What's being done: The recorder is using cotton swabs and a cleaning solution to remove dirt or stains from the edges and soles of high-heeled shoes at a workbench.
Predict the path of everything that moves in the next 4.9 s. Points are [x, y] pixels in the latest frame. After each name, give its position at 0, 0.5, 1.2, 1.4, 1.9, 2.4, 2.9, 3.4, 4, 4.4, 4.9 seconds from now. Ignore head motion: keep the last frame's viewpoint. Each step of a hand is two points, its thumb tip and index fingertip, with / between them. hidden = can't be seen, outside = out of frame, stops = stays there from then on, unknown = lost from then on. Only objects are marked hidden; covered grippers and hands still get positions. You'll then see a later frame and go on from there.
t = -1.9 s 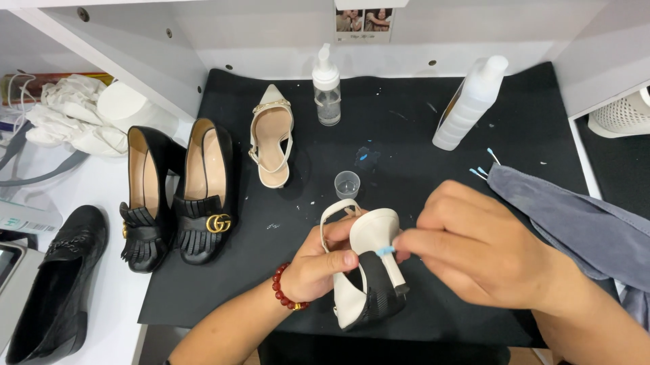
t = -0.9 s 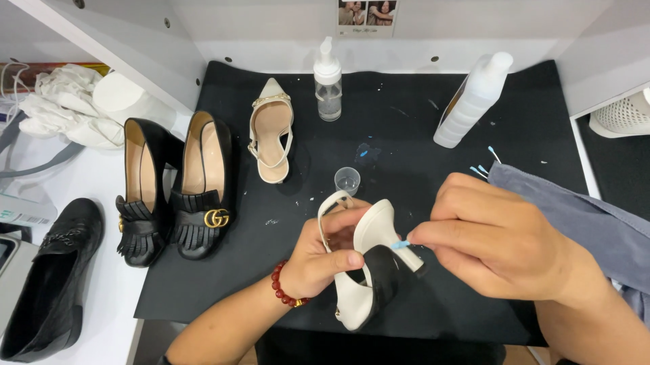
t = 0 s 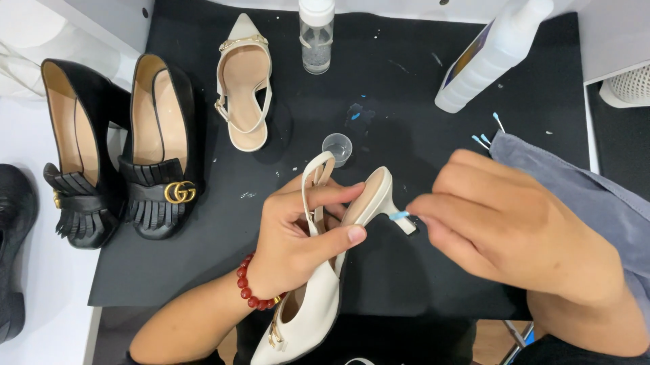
white slingback high-heeled shoe: [323, 266] [317, 263] [330, 262] [333, 260] [338, 257] [360, 241] [433, 222] [406, 226] [432, 209] [419, 203] [404, 191]
blue-tipped cotton swab: [405, 214] [403, 212] [382, 208] [387, 201] [397, 203] [428, 192] [557, 189] [537, 172] [496, 198] [478, 190] [464, 165]
left hand: [360, 235]/[359, 191] [355, 223]/[353, 186] [351, 232]/[363, 190] [350, 235]/[364, 196] [350, 247]/[369, 207] [351, 239]/[388, 178] [459, 202]/[502, 122] [459, 189]/[483, 119] [436, 241]/[482, 160] [416, 218]/[469, 165] [412, 202]/[446, 156]
right hand: [428, 231]/[420, 213] [421, 222]/[414, 207] [400, 212]/[394, 198] [407, 211]/[399, 198] [417, 210]/[414, 199] [449, 196]/[453, 183] [569, 201]/[607, 186] [549, 186]/[579, 164] [514, 197]/[530, 189] [493, 191]/[511, 176] [472, 183]/[488, 173]

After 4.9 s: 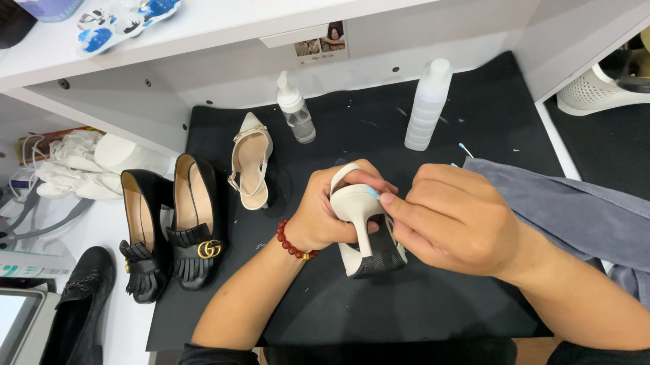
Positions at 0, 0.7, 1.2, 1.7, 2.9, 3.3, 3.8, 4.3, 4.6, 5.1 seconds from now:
white slingback high-heeled shoe: [364, 223] [354, 217] [351, 215] [350, 215] [347, 220] [353, 226] [353, 224] [352, 221] [353, 222] [371, 232]
blue-tipped cotton swab: [378, 196] [372, 195] [371, 200] [370, 198] [356, 261] [358, 248] [349, 249] [343, 257] [342, 260] [366, 248]
left hand: [374, 231]/[387, 192] [363, 222]/[369, 177] [359, 219]/[363, 175] [354, 219]/[360, 173] [369, 245]/[375, 209] [368, 246]/[379, 210] [370, 237]/[382, 198] [371, 229]/[380, 188] [373, 232]/[382, 191] [383, 243]/[405, 197]
right hand: [392, 207]/[390, 198] [383, 207]/[381, 196] [382, 216]/[380, 205] [382, 220]/[379, 204] [375, 268]/[369, 258] [385, 252]/[369, 236] [378, 244]/[370, 236] [378, 254]/[370, 248] [382, 252]/[370, 245] [408, 249]/[398, 238]

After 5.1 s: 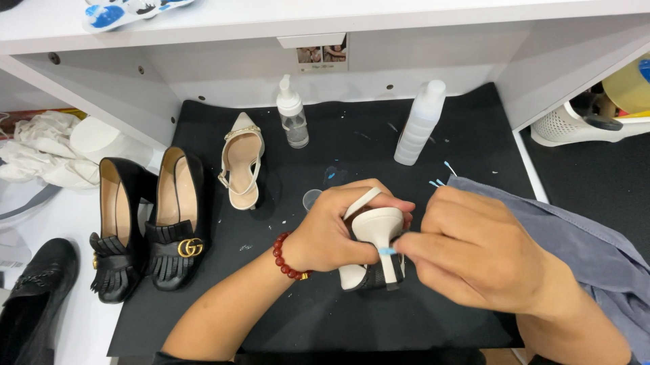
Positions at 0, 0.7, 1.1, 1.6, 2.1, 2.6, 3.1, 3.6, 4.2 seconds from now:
white slingback high-heeled shoe: [374, 241] [374, 244] [398, 244] [373, 255] [346, 319] outside outside outside outside
blue-tipped cotton swab: [392, 250] [458, 178] [452, 204] [446, 223] stops
grey cloth: [579, 248] [579, 248] [579, 248] [594, 310] outside outside outside outside outside
left hand: [384, 253]/[410, 209] [391, 258]/[409, 203] [394, 266]/[405, 233] [381, 264]/[382, 230] [358, 324]/[360, 287] outside/[315, 361] outside outside outside
right hand: [414, 259]/[407, 247] [469, 182]/[466, 173] [465, 196]/[464, 183] [576, 236]/[595, 232] outside/[612, 346] [365, 347]/[362, 328] outside/[337, 332] [350, 350]/[340, 335] [387, 324]/[373, 316]

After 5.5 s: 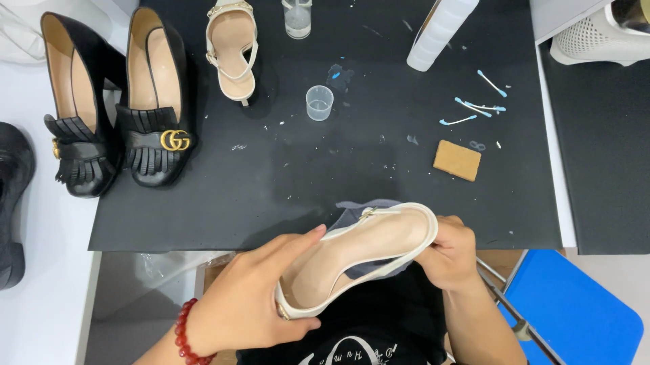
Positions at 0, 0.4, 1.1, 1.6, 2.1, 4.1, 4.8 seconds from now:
white slingback high-heeled shoe: [350, 253] [352, 250] [364, 214] [326, 214] [368, 253] [324, 186] [353, 205]
grey cloth: [371, 238] [382, 196] [397, 216] [491, 263] [443, 244] [631, 170] [636, 200]
left hand: [312, 327]/[325, 226] [325, 322]/[331, 230] [330, 285]/[321, 200] [283, 270]/[295, 183] [300, 282]/[356, 228] [290, 233]/[301, 168] [307, 289]/[288, 189]
right hand: [403, 239]/[402, 222] [426, 232]/[403, 202] [438, 210]/[431, 197] [533, 291]/[530, 246] [412, 249]/[415, 228] [629, 129]/outside [402, 168]/[385, 167]

